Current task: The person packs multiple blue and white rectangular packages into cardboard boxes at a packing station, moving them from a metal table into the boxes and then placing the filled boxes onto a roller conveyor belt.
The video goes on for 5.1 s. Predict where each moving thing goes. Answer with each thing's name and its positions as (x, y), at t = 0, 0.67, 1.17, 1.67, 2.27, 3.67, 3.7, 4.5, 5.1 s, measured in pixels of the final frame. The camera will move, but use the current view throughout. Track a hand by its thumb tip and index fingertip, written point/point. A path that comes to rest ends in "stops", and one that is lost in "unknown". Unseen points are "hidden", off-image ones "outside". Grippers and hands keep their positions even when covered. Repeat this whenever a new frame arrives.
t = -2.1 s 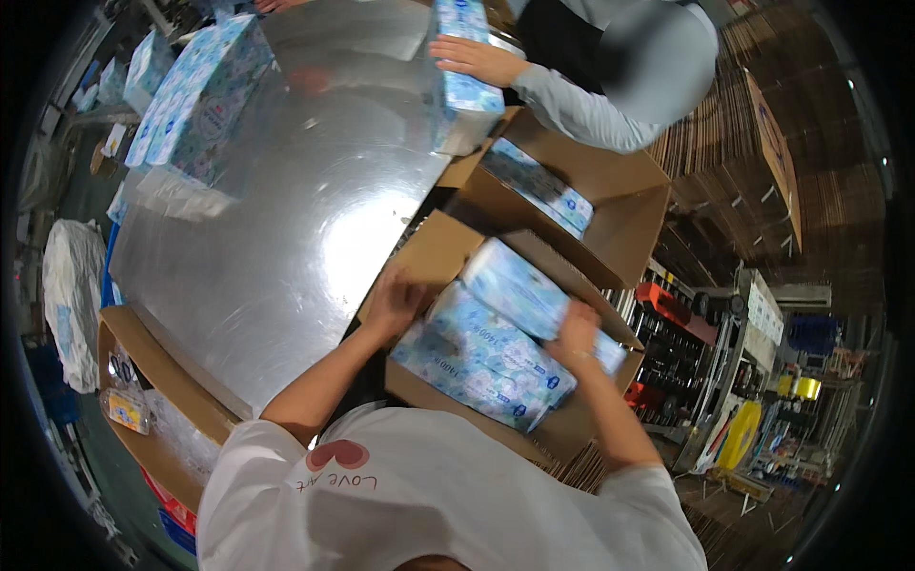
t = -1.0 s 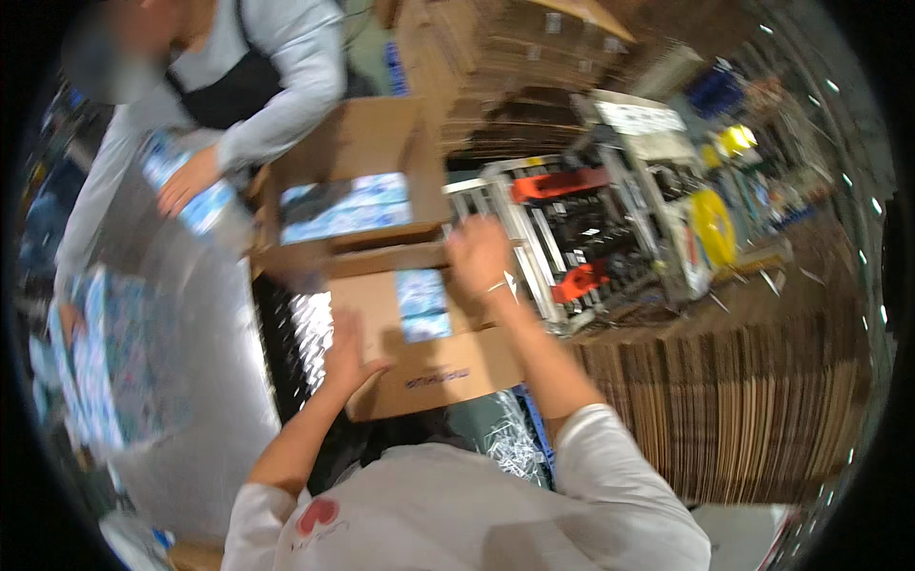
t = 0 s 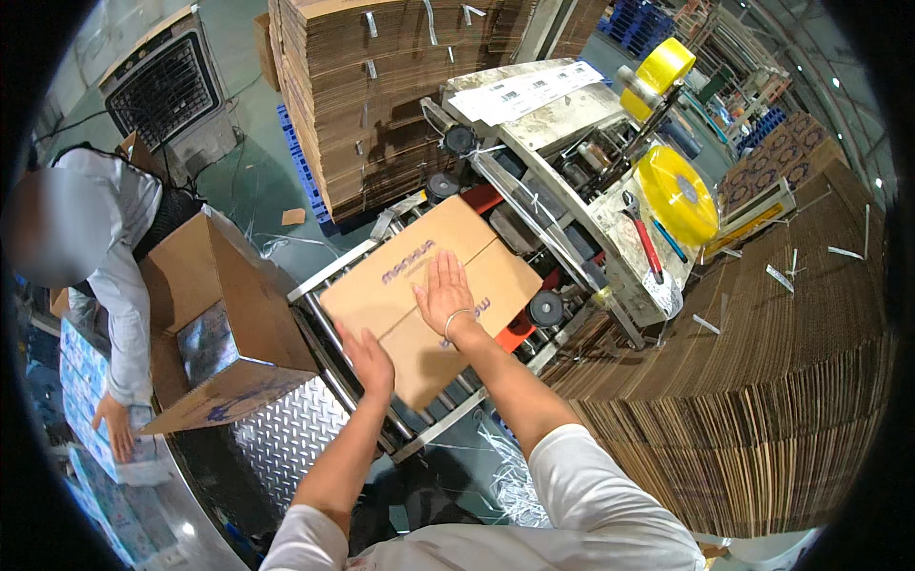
brown cardboard box: (429, 300) (484, 281) (484, 281) (484, 281) hidden hidden hidden hidden hidden
brown cardboard box: hidden hidden hidden hidden hidden (221, 524) (222, 516) (306, 488) (277, 450)
left hand: (361, 336)/(334, 325) (315, 524)/(315, 522) (295, 442)/(299, 443) (302, 471)/(304, 474) (310, 472)/(275, 411) (173, 525)/(137, 471) (180, 529)/(147, 475) (251, 473)/(203, 424) (172, 437)/(187, 432)
right hand: (412, 292)/(430, 260) (496, 479)/(501, 468) unknown

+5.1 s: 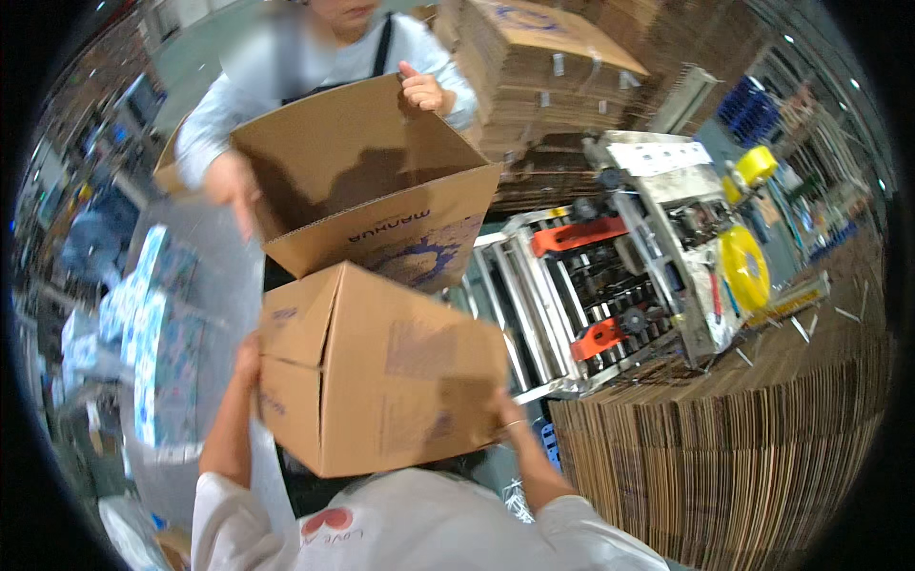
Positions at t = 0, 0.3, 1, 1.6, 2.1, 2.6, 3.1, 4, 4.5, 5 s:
brown cardboard box: (379, 371) (467, 365) (442, 397) (370, 411) (296, 428) stops
blue floral tissue pack: (167, 371) (167, 371) (167, 371) (167, 371) (184, 428) (208, 447) (376, 442) (404, 436) stops
blue floral tissue pack: (160, 271) (160, 271) (160, 271) (182, 280) (226, 394) (195, 376) (321, 166) (409, 408) stops
blue floral tissue pack: hidden hidden hidden (126, 359) (126, 359) (126, 359) (126, 359) (145, 364) (192, 423) (248, 362)
left hand: (270, 325)/(285, 328) (316, 357)/(347, 362) (379, 391)/(337, 348) (167, 321)/(152, 305) (218, 465)/(191, 447) (213, 460)/(196, 425) (330, 463)/(316, 424) (232, 557)/(234, 548) (280, 556)/(280, 554) outside
right hand: (507, 395)/(500, 403) (530, 388)/(521, 375) (561, 351)/(560, 338) (437, 346)/(434, 306) (201, 426)/(198, 369) (190, 391)/(173, 351) (398, 291)/(395, 244) (161, 409)/(143, 366) (218, 443)/(178, 397) (318, 422)/(280, 362)

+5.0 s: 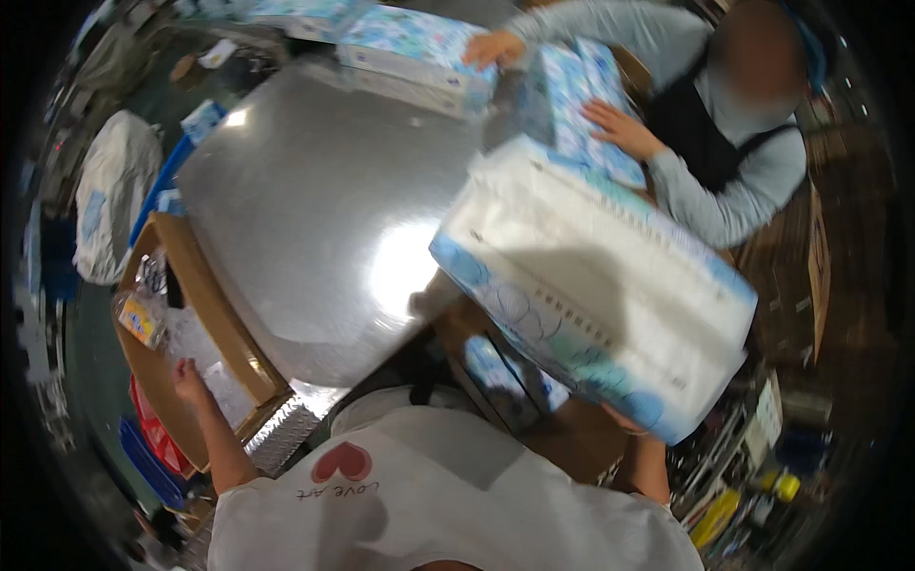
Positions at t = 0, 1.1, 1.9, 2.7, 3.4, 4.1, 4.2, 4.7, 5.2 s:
blue floral tissue pack: (593, 285) (554, 352) (554, 352) hidden hidden hidden hidden hidden hidden
blue floral tissue pack: hidden (409, 76) (409, 76) (437, 131) (396, 118) (412, 152) (417, 158) (500, 134) (770, 327)
blue floral tissue pack: hidden (314, 20) (314, 20) (363, 45) (336, 107) (354, 171) (359, 181) (400, 143) (615, 315)
blue floral tissue pack: hidden hidden (263, 0) (263, 0) (279, 110) (285, 173) (286, 184) (295, 164) (423, 300)
left hand: (186, 362)/(181, 361) (549, 330)/(549, 334) (171, 349)/(182, 345) (351, 108)/(326, 85) (332, 238)/(314, 217) (287, 185)/(304, 180) (293, 203)/(300, 179) (329, 259)/(335, 216) (437, 474)/(471, 441)
right hand: (579, 382)/(616, 320) (575, 327)/(571, 310) (454, 199)/(459, 180) (461, 135)/(478, 160) (328, 189)/(338, 151) (402, 115)/(395, 131) (419, 128)/(410, 136) (476, 248)/(472, 196) (727, 459)/(770, 354)

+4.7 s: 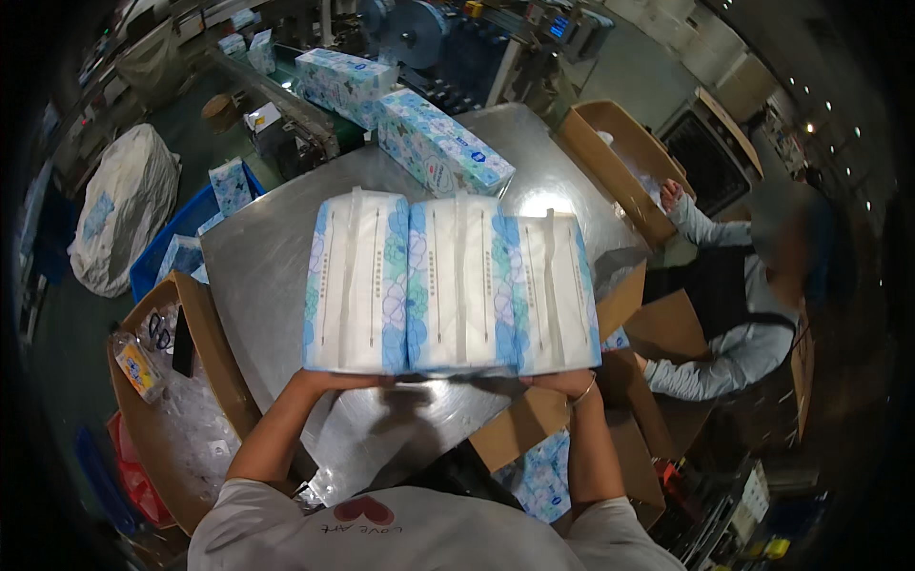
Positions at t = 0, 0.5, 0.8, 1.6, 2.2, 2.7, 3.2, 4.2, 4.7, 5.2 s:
brown cardboard box: (565, 457) (565, 457) (565, 457) (565, 457) (546, 485) (566, 496) (615, 511) (714, 555) stops
blue floral tissue pack: (552, 293) (751, 440) (607, 497) (611, 487) (611, 487) (611, 487) hidden hidden hidden hidden
blue floral tissue pack: (460, 285) (634, 444) (584, 513) (584, 513) (584, 513) (584, 513) hidden hidden hidden hidden
blue floral tissue pack: (357, 285) (482, 435) (537, 532) (537, 532) (537, 532) hidden hidden hidden hidden hidden
left hand: (385, 384)/(388, 341) (489, 569)/(513, 542) (540, 500)/(537, 475) (530, 487)/(558, 456) (517, 450)/(505, 441) (535, 492)/(565, 453) (544, 477)/(532, 455) (449, 454)/(443, 443) (491, 432)/(489, 426) (498, 443)/(491, 434)
right hand: (521, 389)/(519, 342) (719, 530)/(750, 458) (590, 483)/(599, 459) (561, 533)/(595, 514) (590, 522)/(608, 518) (651, 488)/(653, 487) (612, 496)/(619, 496) (641, 547)/(657, 542) unknown

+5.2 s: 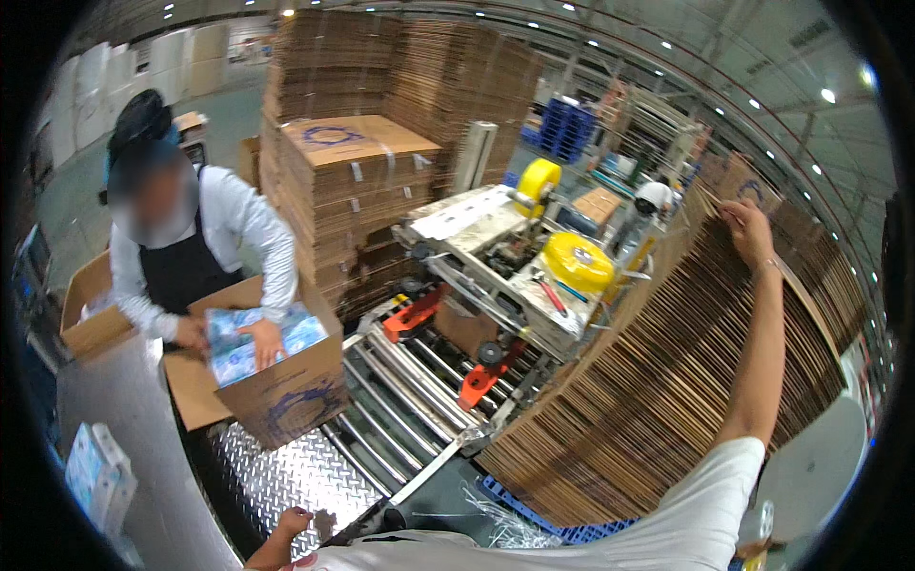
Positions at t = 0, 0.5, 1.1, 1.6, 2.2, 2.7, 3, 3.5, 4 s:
brown cardboard box: (758, 236) (635, 324) (276, 445) (269, 515) (277, 483) (284, 485) (320, 486) (275, 512) (290, 468)
left hand: (309, 513)/(304, 515) (317, 467)/(312, 467) (208, 446)/(185, 435) (205, 472)/(180, 454) (248, 506)/(229, 461) (286, 500)/(240, 446) (266, 484)/(228, 471) (179, 496)/(183, 498) (249, 485)/(229, 461)

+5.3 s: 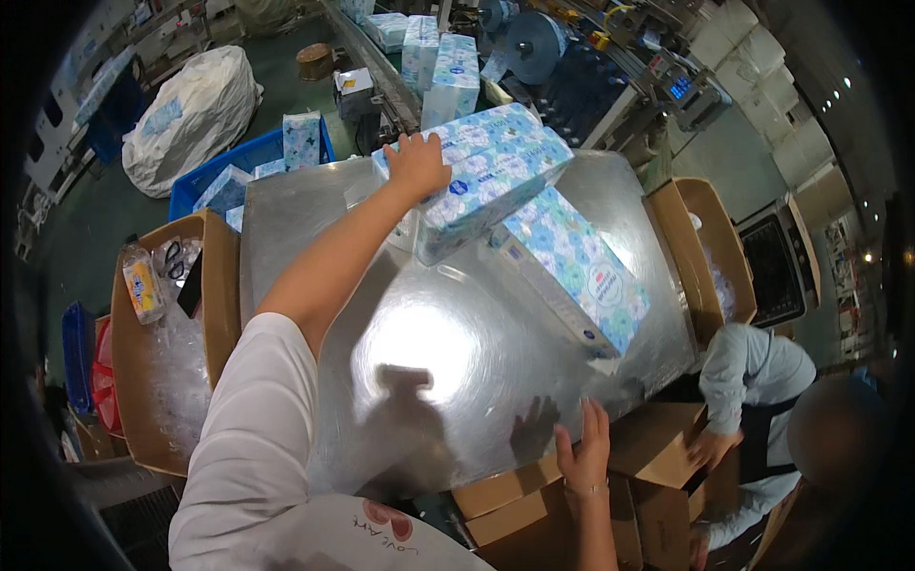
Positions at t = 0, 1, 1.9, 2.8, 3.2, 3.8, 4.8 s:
blue floral tissue pack: (479, 168) (315, 341) hidden hidden hidden outside (308, 436)
left hand: (450, 172)/(433, 142) (318, 429)/(302, 383) (290, 506)/(296, 490) (326, 539)/(330, 528) (324, 490)/(323, 476) (358, 424)/(342, 378) (359, 411)/(314, 370)
right hand: (564, 431)/(587, 406) (400, 382)/(401, 300) outside/(406, 552) (334, 556)/(337, 537) (396, 535)/(400, 489) (442, 530)/(542, 467) (467, 386)/(480, 353)

